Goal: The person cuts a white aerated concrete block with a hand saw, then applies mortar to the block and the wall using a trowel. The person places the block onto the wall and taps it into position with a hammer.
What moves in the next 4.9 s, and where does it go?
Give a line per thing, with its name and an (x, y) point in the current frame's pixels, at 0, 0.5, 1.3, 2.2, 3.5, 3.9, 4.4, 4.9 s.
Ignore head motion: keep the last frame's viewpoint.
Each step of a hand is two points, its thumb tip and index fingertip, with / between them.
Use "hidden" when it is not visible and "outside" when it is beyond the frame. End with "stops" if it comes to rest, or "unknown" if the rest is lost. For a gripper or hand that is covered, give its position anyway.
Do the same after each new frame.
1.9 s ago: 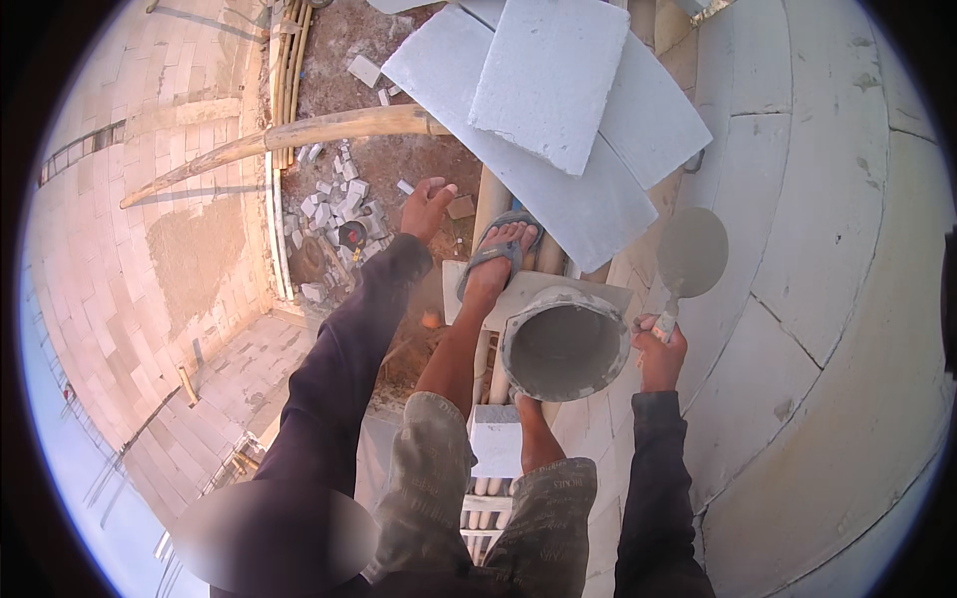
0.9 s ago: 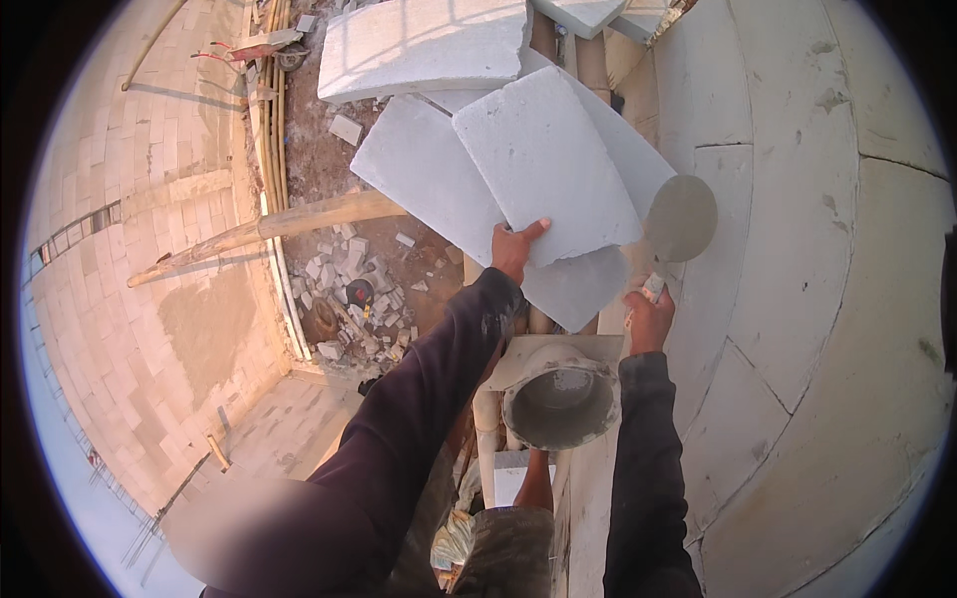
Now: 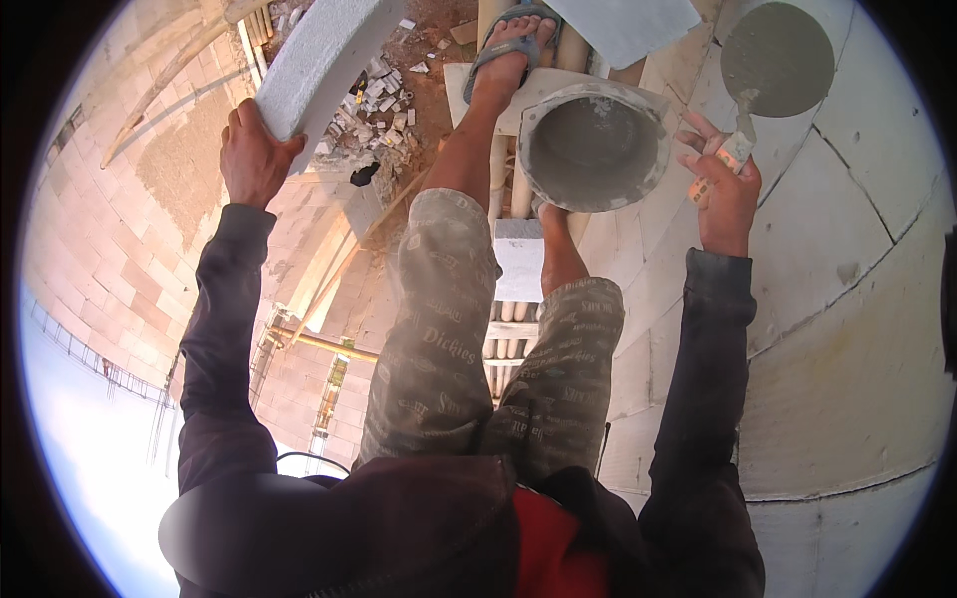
short white concrete block: (329, 57) (430, 160) (528, 274) (516, 281) stops
long white concrete block: (628, 22) (628, 22) (628, 22) outside outside hidden hidden hidden
round-bladed trowel: (770, 75) (778, 104) (741, 35) outside hidden hidden (816, 146) (609, 141)
left hand: (298, 135)/(264, 111) (526, 82)/(537, 50) (523, 57)/(527, 33) outside outside unknown
right hand: (698, 155)/(703, 146) (708, 190)/(715, 184) (704, 86)/(709, 75) (670, 36)/(680, 32) (880, 194)/(890, 112) unknown

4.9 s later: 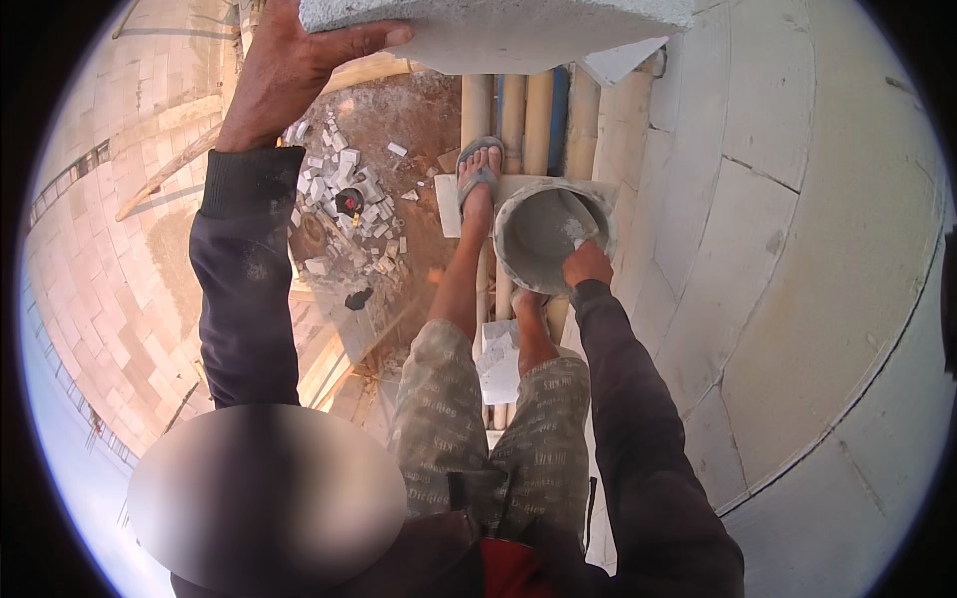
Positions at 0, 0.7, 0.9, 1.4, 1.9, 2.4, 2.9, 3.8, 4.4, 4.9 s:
long white concrete block: (501, 27) outside outside outside outside outside (482, 12) outside (491, 14) (512, 18)
round-bladed trowel: (571, 232) (712, 166) outside outside outside (592, 238) (573, 235) (684, 81) (569, 239) (557, 268)
left hand: (410, 24)/outside (444, 38)/outside (447, 36)/outside (444, 34)/outside (435, 39)/outside (420, 40)/outside (390, 69)/outside (413, 59)/outside (406, 79)/outside (436, 74)/outside
right hand: (574, 258)/(581, 255) (674, 327)/(686, 311) (726, 134)/(764, 142) (769, 121)/(792, 129) (703, 125)/(727, 116) (578, 282)/(585, 283) (556, 258)/(563, 260) (694, 269)/(732, 225) (552, 278)/(563, 276) (480, 266)/(479, 266)

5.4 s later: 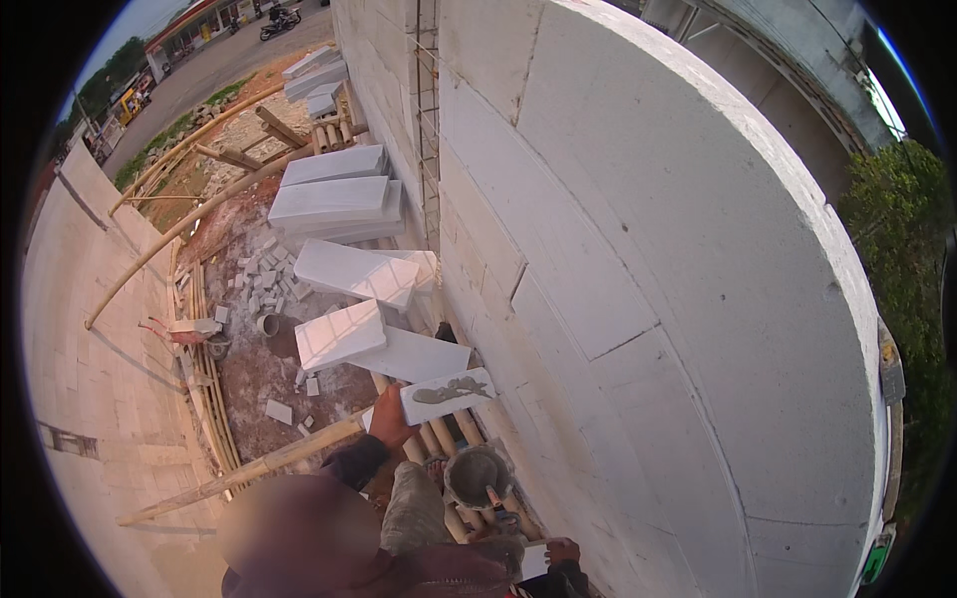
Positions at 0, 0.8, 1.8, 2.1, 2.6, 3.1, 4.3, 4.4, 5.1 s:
long white concrete block: (441, 398) (575, 565) outside outside hidden hidden hidden hidden hidden
left hand: (420, 424)/(406, 392) outside/(626, 566) outside unknown
right hand: (539, 530)/(537, 533) (535, 565)/(567, 563) outside outside unknown

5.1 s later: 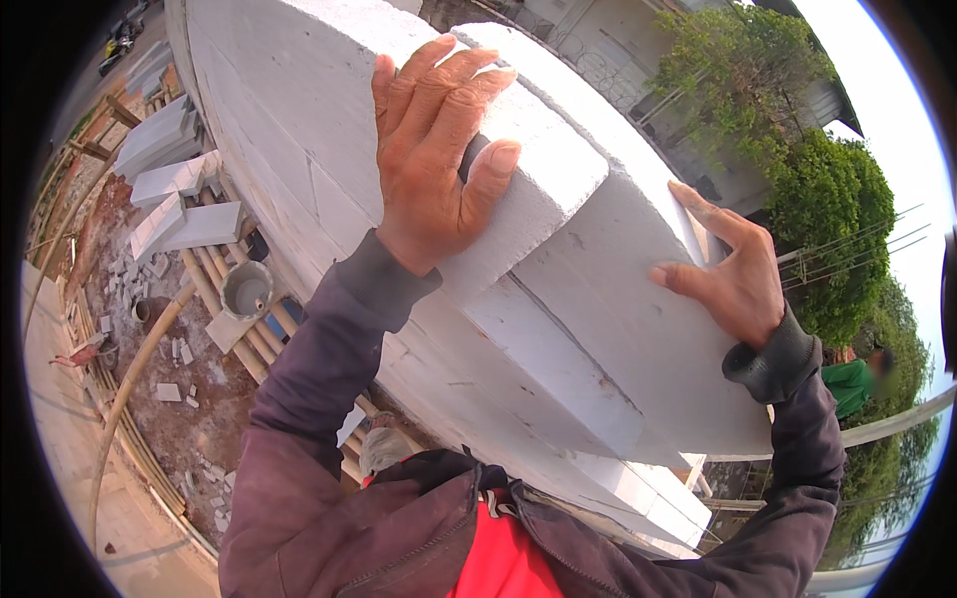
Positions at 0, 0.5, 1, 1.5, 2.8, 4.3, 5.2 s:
long white concrete block: (643, 269) (624, 238) (598, 204) (599, 240) (582, 322) (609, 275) (631, 272)
left hand: (515, 140)/(510, 81) (526, 161)/(508, 97) (525, 180)/(509, 115) (492, 156)/(484, 82) (562, 85)/(524, 61) (463, 16)/(445, 4) (466, 16)/outside
right hand: (662, 279)/(676, 192) (679, 318)/(697, 221) (689, 332)/(702, 243) (672, 311)/(698, 194) (623, 423)/(651, 378) (745, 377)/(728, 360) (722, 348)/(690, 319)

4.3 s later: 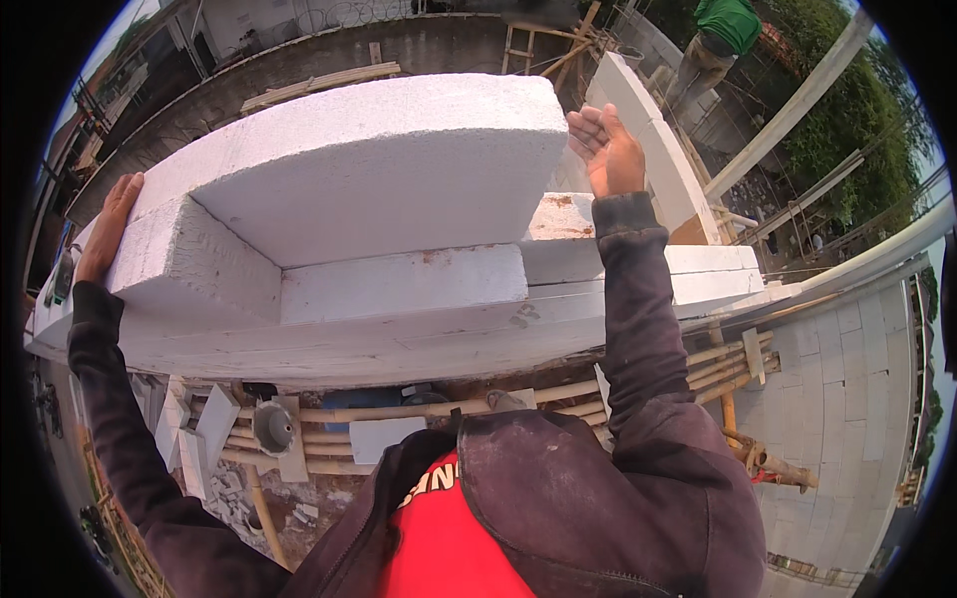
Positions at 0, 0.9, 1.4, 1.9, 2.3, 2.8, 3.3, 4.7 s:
wooden-handled hammer: (47, 299) (47, 299) (47, 299) (47, 299) (47, 299) hidden hidden (51, 260)
left hand: (133, 181)/(130, 176) (143, 167)/(138, 156) (186, 180)/(179, 147) (191, 196)/(175, 157) (427, 382)/(404, 358) (448, 449)/(409, 430) (402, 487)/(378, 455) (70, 254)/(68, 255)
right hand: (602, 111)/(575, 113) (558, 109)/(510, 118) (503, 110)/(464, 132) (538, 93)/(501, 114) (464, 421)/(443, 405) (432, 444)/(426, 439) (399, 451)/(391, 447) (476, 356)/(482, 355)

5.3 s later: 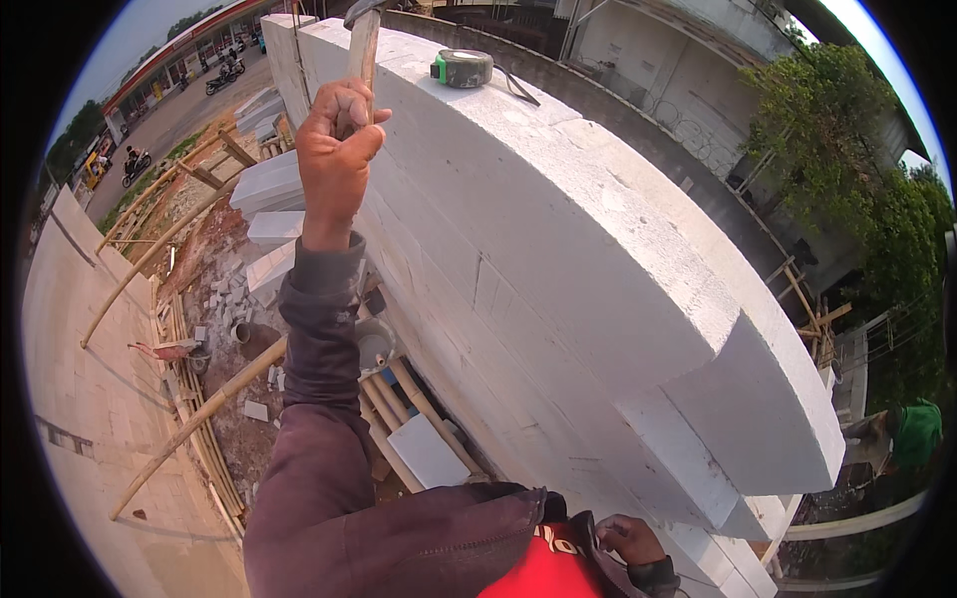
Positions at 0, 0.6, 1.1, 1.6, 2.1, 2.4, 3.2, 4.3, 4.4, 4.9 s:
wooden-handled hammer: (363, 52) (810, 310) (792, 326) (792, 525) (765, 517) (782, 548) (886, 313) (754, 245) hidden hidden
left hand: (376, 124)/(363, 114) (755, 425)/(755, 417) (715, 263)/(684, 243) (761, 432)/(809, 369) (758, 410)/(811, 364) (752, 412)/(808, 364) (524, 462)/(525, 440) (405, 493)/(406, 497) (408, 495)/(407, 499) (432, 529)/(426, 527)
right hand: (602, 536)/(600, 534) (819, 362)/(805, 326) (808, 379)/(811, 345) (792, 552)/(792, 530) (756, 515)/(750, 510) (791, 544)/(786, 539) (879, 397)/(891, 348) (682, 297)/(679, 261) (626, 415)/(631, 370) (573, 512)/(568, 502)

